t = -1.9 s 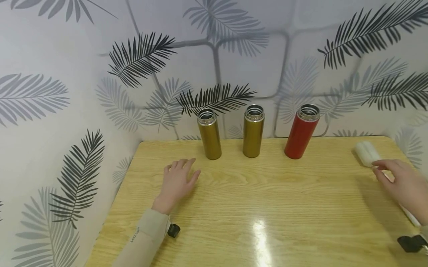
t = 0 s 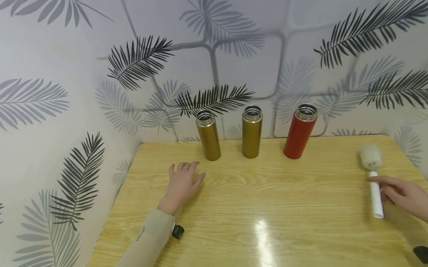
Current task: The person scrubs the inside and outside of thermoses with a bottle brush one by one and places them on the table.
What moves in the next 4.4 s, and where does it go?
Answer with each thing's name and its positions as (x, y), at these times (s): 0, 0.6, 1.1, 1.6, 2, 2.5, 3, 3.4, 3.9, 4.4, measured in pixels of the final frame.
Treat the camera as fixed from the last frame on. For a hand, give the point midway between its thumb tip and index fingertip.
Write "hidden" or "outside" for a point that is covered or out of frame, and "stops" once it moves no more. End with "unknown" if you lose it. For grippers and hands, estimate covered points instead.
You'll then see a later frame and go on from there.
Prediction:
white sponge bottle brush: (374, 179) (380, 164) (376, 158) (365, 152) (342, 154) (327, 152) (325, 149) (326, 153) (329, 152) (333, 152)
gold thermos: (209, 136) (209, 136) (209, 136) (209, 136) (209, 136) (209, 136) (209, 137) (209, 136) (216, 141) (232, 156)
left hand: (204, 166) (202, 165) (202, 164) (201, 157) (201, 143) (206, 131) (211, 130) (212, 130) (218, 135) (233, 148)
right hand: (362, 178) (360, 160) (358, 155) (346, 151) (334, 145) (320, 147) (321, 144) (328, 142) (331, 140) (335, 137)

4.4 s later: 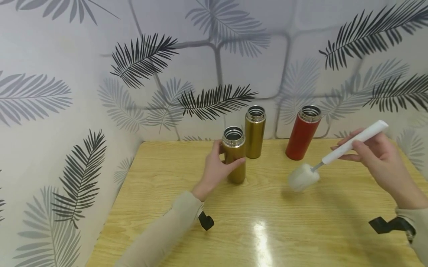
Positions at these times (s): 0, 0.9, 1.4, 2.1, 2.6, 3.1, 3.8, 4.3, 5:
white sponge bottle brush: (337, 154) (340, 151) (345, 138) (331, 119) (318, 118) (306, 121) (288, 125) (293, 130) (280, 146)
gold thermos: (235, 156) (254, 170) (254, 171) (254, 171) (254, 171) (255, 171) (256, 171) (251, 163) (258, 162)
left hand: (236, 148) (254, 163) (255, 163) (254, 164) (255, 163) (255, 163) (258, 162) (253, 159) (259, 159)
right hand: (339, 139) (343, 138) (351, 125) (349, 107) (341, 100) (321, 105) (294, 109) (298, 116) (286, 137)

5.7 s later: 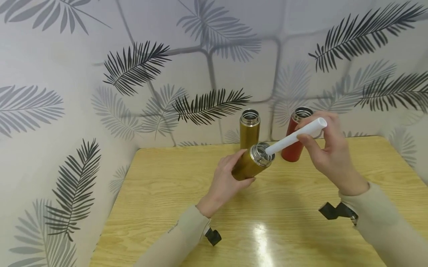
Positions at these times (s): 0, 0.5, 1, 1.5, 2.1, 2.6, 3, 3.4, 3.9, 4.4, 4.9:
white sponge bottle brush: (281, 145) (268, 153) (270, 155) (282, 145) (269, 152) (276, 146) (269, 153) (269, 153) (283, 145) (289, 144) (304, 141)
right hand: (293, 133) (275, 144) (279, 142) (297, 129) (277, 141) (290, 133) (278, 143) (279, 143) (300, 132) (307, 131) (322, 128)

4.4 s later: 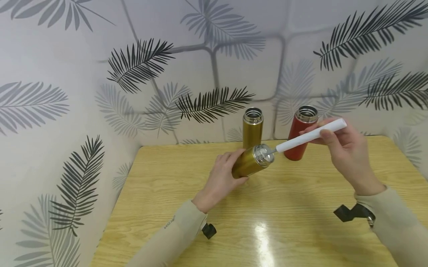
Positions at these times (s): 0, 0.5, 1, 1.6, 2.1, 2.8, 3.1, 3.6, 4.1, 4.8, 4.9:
white sponge bottle brush: (293, 142) (308, 139) (317, 135) (321, 133) (350, 124) (328, 125) (319, 126) (322, 134) (324, 140) (315, 124) (316, 124)
gold thermos: (245, 165) (246, 165) (246, 166) (245, 164) (233, 166) (243, 168) (243, 167) (239, 161) (238, 157) (245, 166) (245, 166)
left hand: (246, 162) (245, 163) (246, 162) (246, 161) (238, 162) (244, 164) (244, 163) (240, 159) (239, 156) (245, 162) (245, 163)
right hand: (311, 129) (326, 126) (335, 121) (341, 117) (372, 107) unknown

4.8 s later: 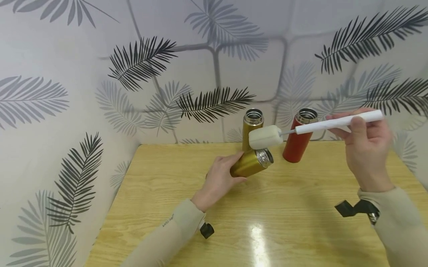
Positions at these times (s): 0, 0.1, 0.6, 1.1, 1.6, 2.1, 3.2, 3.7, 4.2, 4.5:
white sponge bottle brush: (316, 126) (317, 126) (325, 135) (327, 138) (332, 133) (310, 132) (286, 149) (279, 170) (278, 181) (282, 165)
gold thermos: (244, 166) (245, 166) (239, 160) (239, 158) (235, 165) (237, 166) (239, 166) (236, 161) (231, 152) (236, 159)
left hand: (244, 163) (245, 163) (241, 158) (239, 155) (237, 153) (235, 152) (234, 150) (229, 147) (226, 143) (230, 148)
right hand: (341, 118) (340, 118) (344, 125) (353, 124) (359, 124) (342, 136) (294, 156) (286, 173) (285, 179) (287, 168)

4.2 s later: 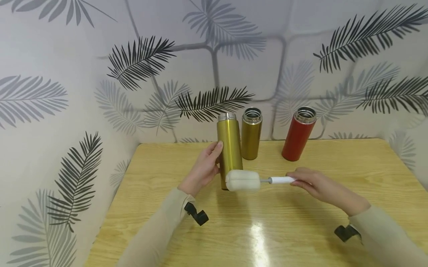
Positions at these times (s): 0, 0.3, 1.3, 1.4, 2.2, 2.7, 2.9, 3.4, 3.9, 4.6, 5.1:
white sponge bottle brush: (277, 180) (280, 164) (284, 156) (281, 166) (279, 176) (284, 156) (287, 149) (286, 151) (279, 166) (275, 179) (282, 160)
gold thermos: (230, 151) (235, 158) (240, 161) (237, 158) (233, 152) (237, 159) (239, 161) (238, 164) (235, 157) (230, 148) (234, 155)
left hand: (225, 142) (229, 147) (236, 152) (234, 151) (227, 145) (231, 149) (233, 151) (237, 154) (233, 149) (225, 142) (229, 148)
right hand: (283, 178) (285, 166) (287, 160) (285, 167) (284, 174) (288, 157) (292, 154) (291, 157) (282, 169) (280, 176) (284, 161)

